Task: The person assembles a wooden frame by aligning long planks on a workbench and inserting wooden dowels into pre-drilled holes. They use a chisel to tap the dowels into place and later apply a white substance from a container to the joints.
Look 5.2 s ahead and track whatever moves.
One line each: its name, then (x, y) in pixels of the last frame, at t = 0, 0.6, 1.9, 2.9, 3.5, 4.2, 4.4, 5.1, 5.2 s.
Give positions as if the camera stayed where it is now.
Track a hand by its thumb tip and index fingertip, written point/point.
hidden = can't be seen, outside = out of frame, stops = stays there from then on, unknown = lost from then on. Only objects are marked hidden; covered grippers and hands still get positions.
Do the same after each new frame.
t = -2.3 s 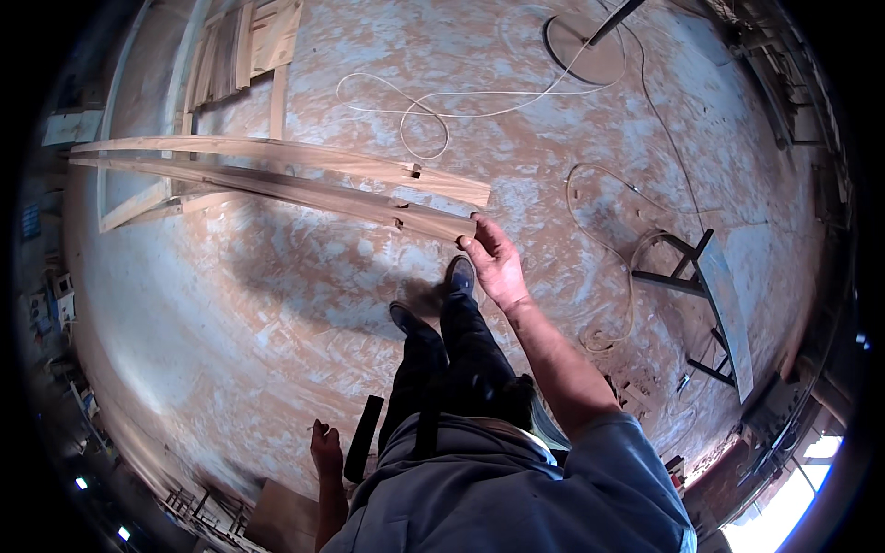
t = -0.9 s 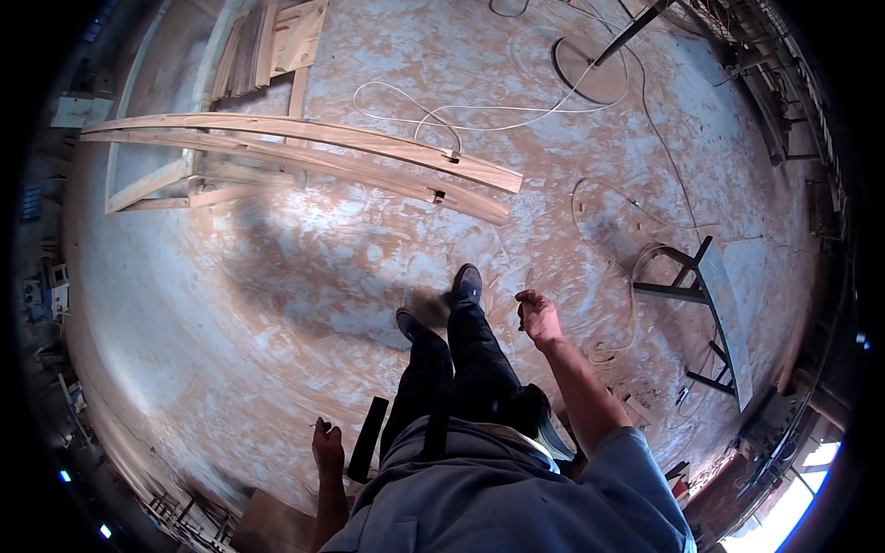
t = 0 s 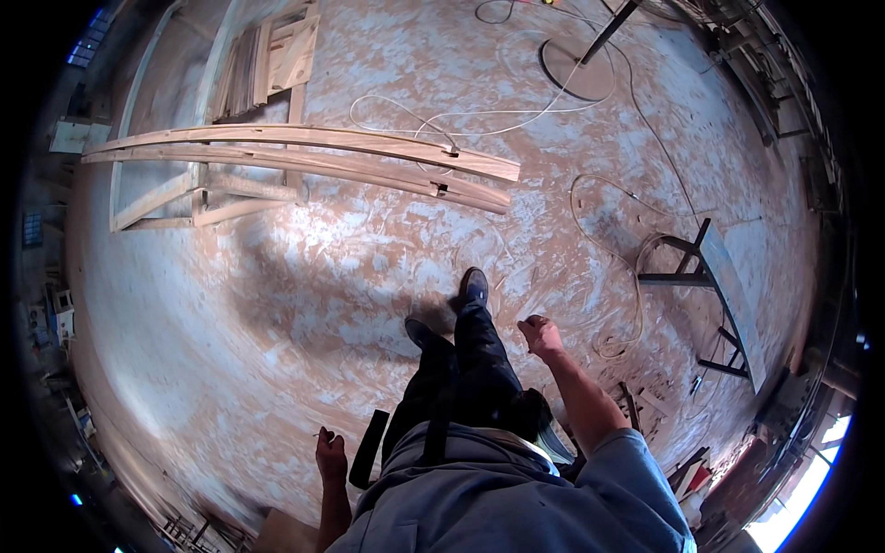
cigarette: (317, 434) (315, 430) (318, 430) (310, 426) (302, 420) hidden hidden (265, 483) (279, 499)
left hand: (337, 437)/(324, 427) (335, 433)/(320, 423) (338, 434)/(322, 424) (331, 430)/(316, 418) (322, 427)/(308, 413) (311, 399)/(309, 392) (310, 403)/(311, 396) (279, 485)/(278, 492) (288, 500)/(285, 505)
right hand: (519, 323)/(523, 328) (527, 318)/(526, 329) (527, 326)/(524, 331) (527, 328)/(523, 333) (526, 333)/(522, 336) (531, 367)/(526, 371) (542, 363)/(540, 367) (458, 262)/(468, 267) (441, 262)/(452, 268)

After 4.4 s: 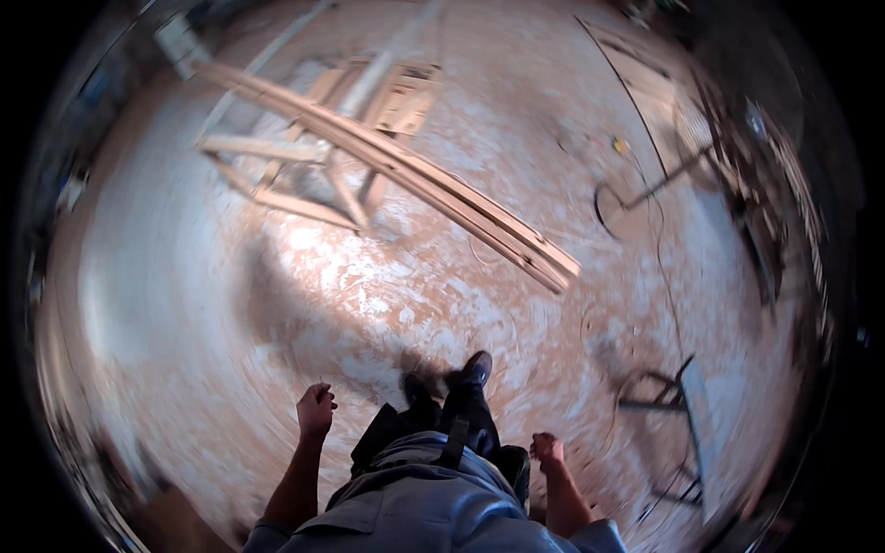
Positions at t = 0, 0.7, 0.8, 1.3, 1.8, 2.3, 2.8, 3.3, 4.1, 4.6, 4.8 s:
cigarette: hidden (256, 439) (261, 461) outside hidden hidden hidden outside outside hidden hidden
left hand: (325, 393)/(327, 388) (272, 447)/(266, 453) (272, 466)/(265, 470) outside unknown
right hand: (534, 435)/(531, 439) (504, 327)/(510, 333) (491, 323)/(498, 329) (431, 315)/(439, 318) (290, 365)/(296, 362) (368, 422)/(372, 419) (387, 494)/(389, 489) (396, 532)/(397, 528) outside outside outside

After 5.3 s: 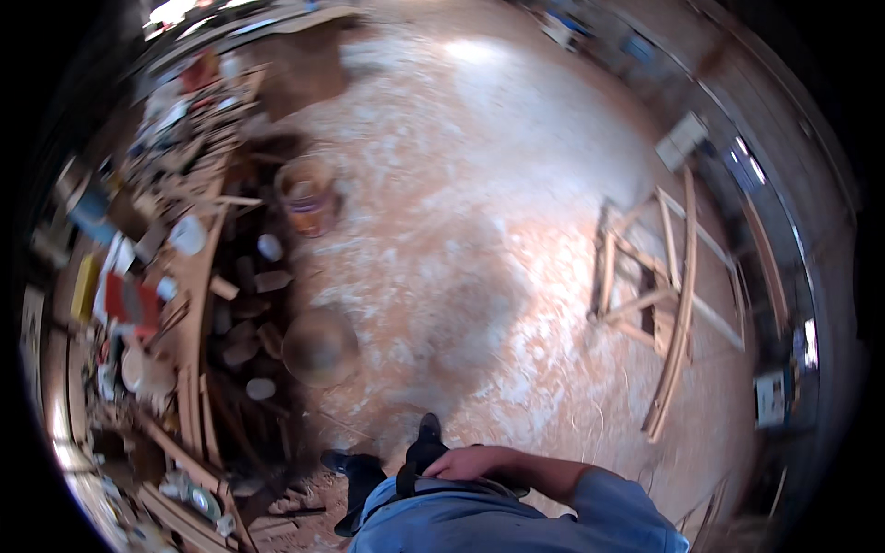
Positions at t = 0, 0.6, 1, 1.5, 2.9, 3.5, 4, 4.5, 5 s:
white plastic glue container: (187, 235) (187, 235) (187, 235) (187, 235) (187, 235) (196, 235) (191, 233) (241, 195) (497, 262)
thin dark applicator stick: hidden hidden hidden hidden (188, 227) (188, 227) (185, 224) (232, 186) (463, 277)
left hand: (358, 497)/(350, 484) (453, 363)/(447, 364) (482, 284)/(477, 292) (494, 260)/(487, 271) (305, 253)/(300, 250) (188, 250)/(200, 264) (185, 250)/(194, 262) (246, 222)/(260, 229) (515, 266)/(521, 258)
right hand: (440, 477)/(424, 477) (517, 428)/(501, 424) (534, 340)/(526, 342) (580, 306)/(566, 308) (370, 207)/(375, 218) (348, 167)/(354, 171) (337, 154)/(341, 159) (247, 166)/(234, 179) (464, 259)/(460, 275)

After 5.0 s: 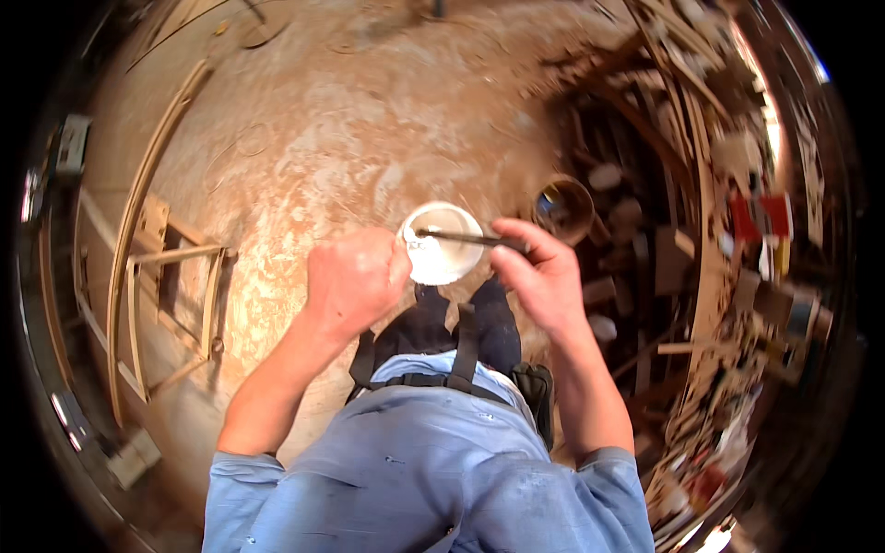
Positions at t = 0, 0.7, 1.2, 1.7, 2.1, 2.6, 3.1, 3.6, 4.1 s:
white plastic glue container: (441, 242) (251, 194) (177, 170) (159, 150) (157, 133) (151, 135) (161, 156) (162, 160) (164, 162)
thin dark applicator stick: (474, 239) (260, 173) (185, 147) (178, 112) (187, 87) (199, 79) (203, 85) (199, 94) (191, 83)
left hand: (398, 244)/(383, 262) (222, 219)/(227, 235) (157, 188)/(158, 200) (136, 166)/(136, 176) (135, 147)/(135, 156) (128, 149)/(128, 156) (134, 167)/(132, 175) (135, 172)/(133, 180) (138, 174)/(135, 182)
right hand: (490, 253)/(490, 232) (249, 175)/(250, 170) (170, 142)/(175, 140) (170, 94)/(176, 101) (189, 56)/(188, 70) (201, 54)/(201, 63) (195, 74)/(199, 80) (188, 95)/(191, 92) (180, 78)/(191, 80)

